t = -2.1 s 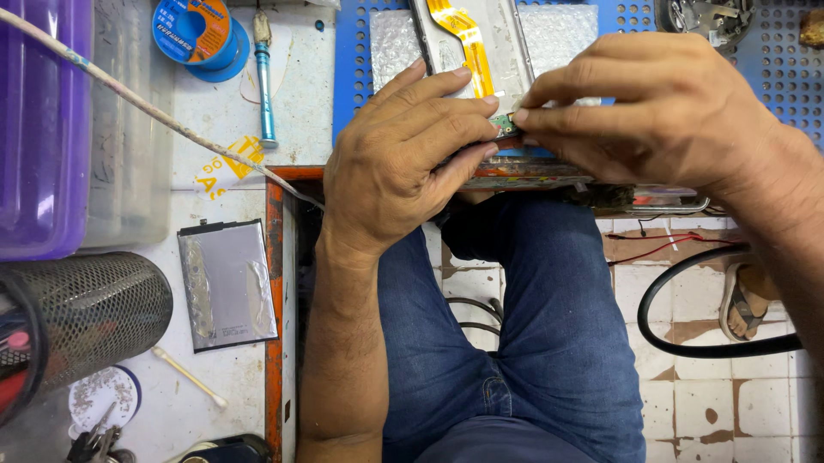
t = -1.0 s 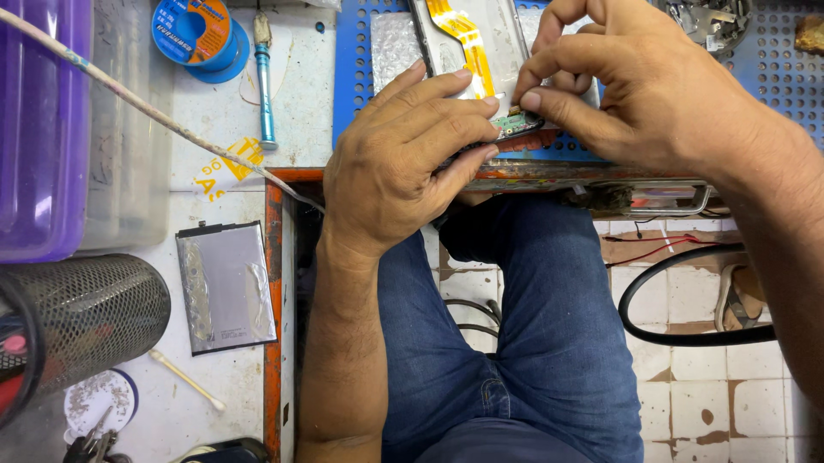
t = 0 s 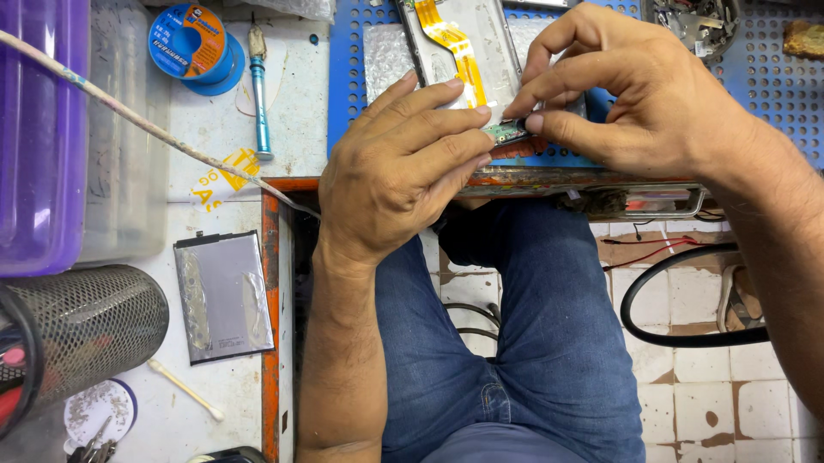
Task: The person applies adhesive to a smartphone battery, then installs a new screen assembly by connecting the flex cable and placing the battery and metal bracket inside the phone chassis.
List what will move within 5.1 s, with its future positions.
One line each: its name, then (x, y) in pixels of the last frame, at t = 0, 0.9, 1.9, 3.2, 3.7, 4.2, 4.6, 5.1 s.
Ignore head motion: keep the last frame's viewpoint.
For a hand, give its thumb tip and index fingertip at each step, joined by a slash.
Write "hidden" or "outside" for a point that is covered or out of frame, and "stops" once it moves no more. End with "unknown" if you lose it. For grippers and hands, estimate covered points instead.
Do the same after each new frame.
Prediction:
left hand: (487, 162)/(486, 138) (486, 166)/(486, 140) (486, 166)/(487, 143) (487, 166)/(485, 143) (484, 171)/(487, 147) (479, 176)/(490, 148) stops
right hand: (540, 127)/(518, 107) (530, 151)/(512, 127) (531, 134)/(518, 126) (537, 122)/(531, 111) (533, 108)/(540, 100) (605, 96)/(612, 85) (584, 110)/(595, 92) (561, 121)/(567, 96)

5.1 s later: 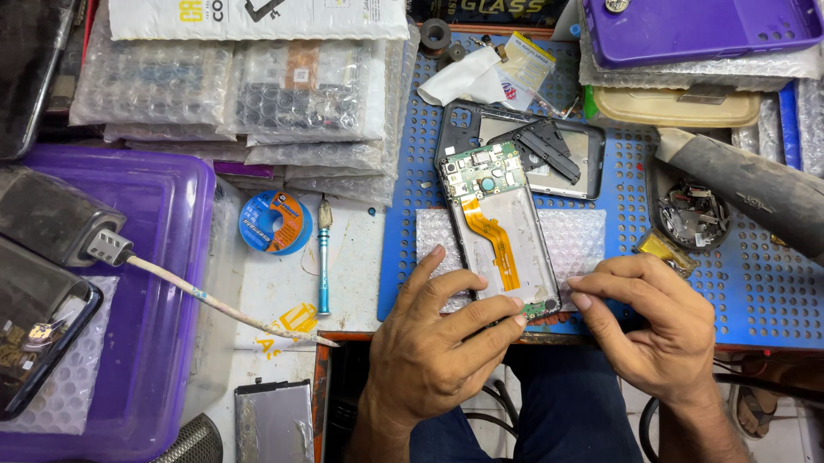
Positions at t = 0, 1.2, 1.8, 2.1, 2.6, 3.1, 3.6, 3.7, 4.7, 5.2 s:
open smartphone chassis with orange flex cable: (497, 234) (503, 255) (510, 252) (507, 252) (508, 253) (509, 252) (514, 252) (515, 252) (511, 249) (517, 255)
left hand: (508, 347)/(519, 326) (510, 300)/(513, 296) (513, 298)/(515, 294) (509, 301)/(514, 294) (514, 301)/(515, 297) (511, 302)/(514, 296) (513, 318)/(521, 302) (515, 325)/(523, 302) (515, 313)/(521, 300) (523, 309)/(530, 297)
right hand: (579, 293)/(583, 277) (551, 314)/(557, 286) (553, 316)/(560, 288) (550, 314)/(556, 287) (551, 315)/(557, 288) (550, 314)/(559, 292) (552, 310)/(560, 290) (552, 309)/(560, 289) (554, 308)/(562, 287) (554, 317)/(567, 286)

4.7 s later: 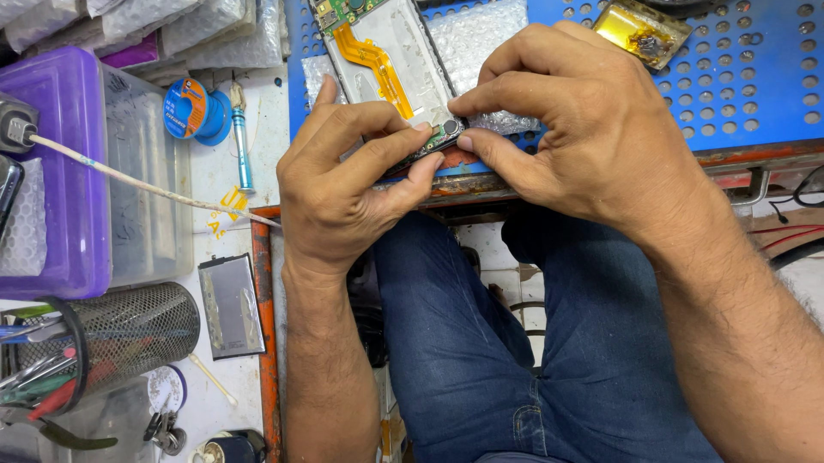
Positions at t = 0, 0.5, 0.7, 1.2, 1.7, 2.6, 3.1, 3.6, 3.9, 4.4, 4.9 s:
open smartphone chassis with orange flex cable: (385, 62) (385, 65) (376, 68) (322, 82) (323, 88) (322, 88) (328, 100) (358, 75) (377, 100) (384, 93) (369, 91)
left hand: (436, 155)/(423, 132) (439, 146)/(420, 122) (428, 145)/(402, 119) (402, 151)/(371, 126) (401, 164)/(364, 131) (406, 159)/(369, 132) (428, 164)/(356, 131) (426, 181)/(202, 155) (367, 174)/(158, 106) (348, 156)/(262, 70) (343, 152)/(284, 90)
right hand: (470, 137)/(469, 104) (466, 147)/(464, 96) (465, 140)/(453, 81) (420, 141)/(396, 101) (423, 123)/(406, 103) (442, 133)/(391, 111) (433, 157)/(393, 50) (399, 169)/(406, 12) (456, 158)/(387, 5) (478, 129)/(445, 71) (413, 189)/(374, 112)

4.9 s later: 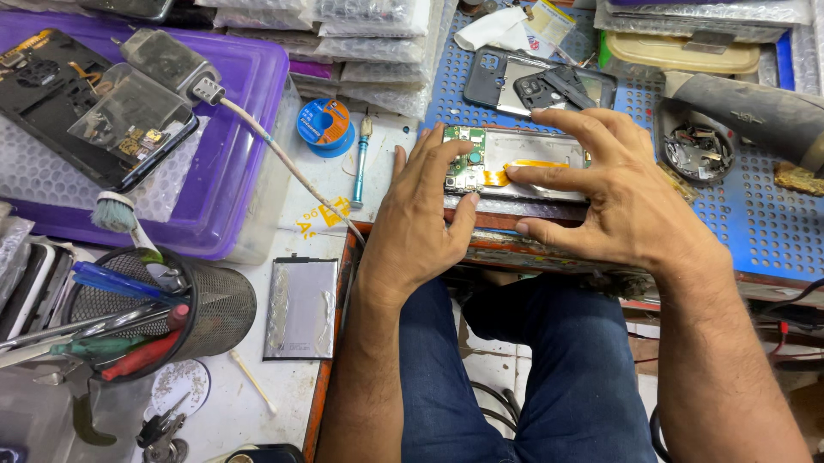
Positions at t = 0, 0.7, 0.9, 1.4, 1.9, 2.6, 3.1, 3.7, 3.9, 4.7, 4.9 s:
flat silver phone battery: (301, 309) (301, 309) (301, 309) (301, 309) (301, 309) (297, 307) (520, 183) (535, 240) (536, 249) (554, 217) (569, 287)
left hand: (472, 196)/(460, 143) (471, 194)/(471, 167) (472, 194)/(471, 168) (471, 194)/(470, 169) (470, 195)/(456, 147) (471, 198)/(451, 136) (446, 181)/(435, 123) (534, 232)/(497, 181) (532, 232)/(488, 190) (539, 237)/(537, 222) (554, 300)/(552, 280)
right hand: (527, 232)/(519, 177) (518, 247)/(494, 182) (519, 249)/(492, 182) (513, 251)/(488, 179) (516, 245)/(500, 156) (314, 367)/(293, 304) (569, 190)/(536, 169) (592, 242)/(578, 215) (563, 244)/(551, 230) (567, 254)/(561, 256) (594, 332)/(571, 301)

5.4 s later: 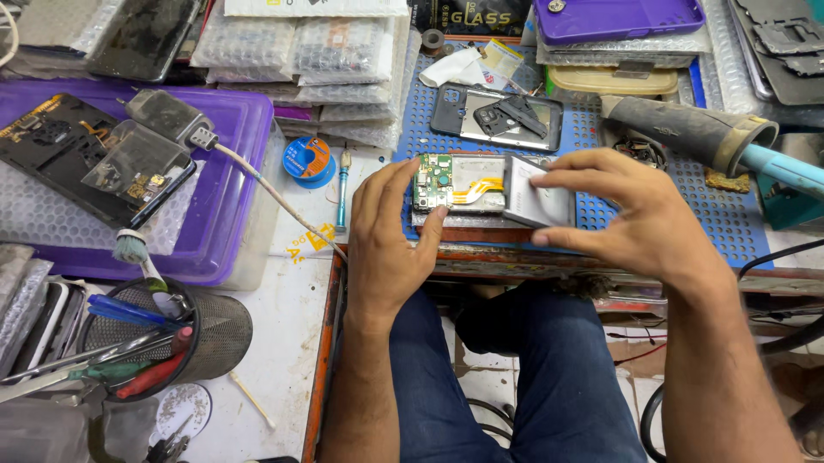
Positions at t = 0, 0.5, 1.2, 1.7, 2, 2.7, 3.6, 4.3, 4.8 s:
flat silver phone battery: (538, 193) (505, 173) (495, 175) (489, 177) (490, 177) (489, 176) (509, 183) stops
narrow black speaker cover strip: (523, 117) (523, 117) (523, 117) (523, 117) (523, 117) hidden (522, 112) (582, 149) (563, 186)
left hand: (446, 212)/(420, 162) (437, 208)/(425, 172) (436, 206)/(425, 173) (435, 206)/(422, 173) (436, 205)/(423, 171) (437, 205)/(424, 171) (444, 210)/(431, 163) (457, 213)/(423, 148) (477, 215)/(463, 168)
right hand: (542, 249)/(540, 194) (515, 213)/(502, 169) (499, 192)/(481, 170) (475, 187)/(455, 160) (474, 187)/(455, 165) (471, 187)/(449, 166) (537, 112)/(542, 84) (588, 170)/(594, 154) (563, 207)/(569, 181)

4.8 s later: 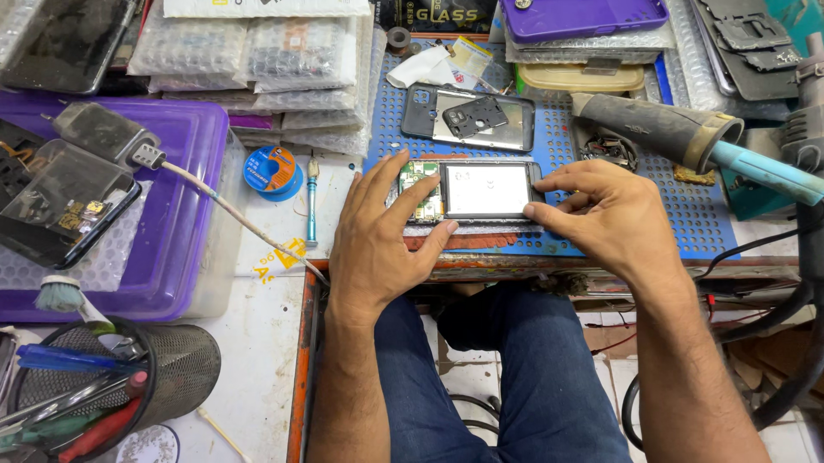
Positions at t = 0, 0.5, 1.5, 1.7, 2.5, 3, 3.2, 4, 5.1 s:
open smartphone chassis with orange flex cable: (471, 192) (470, 191) (468, 190) (469, 192) (463, 193) (463, 193) (463, 193) (459, 194) (453, 191)
black motherboard cover bracket with camera holes: (474, 116) (474, 116) (474, 116) (474, 116) (463, 117) (460, 114) (449, 120) (422, 189) (419, 188)
left hand: (451, 225)/(433, 177) (451, 225)/(433, 177) (449, 223)/(432, 176) (448, 224)/(421, 163) (450, 226)/(372, 140) (450, 227)/(372, 142) (448, 227)/(369, 140) (419, 226)/(396, 159) (372, 211)/(380, 166)
right hand: (537, 211)/(542, 185) (549, 216)/(535, 187) (538, 221)/(528, 172) (539, 215)/(528, 154) (453, 131)/(481, 106) (448, 138)/(468, 83) (446, 125)/(457, 73) (409, 165)/(397, 137) (424, 211)/(407, 166)

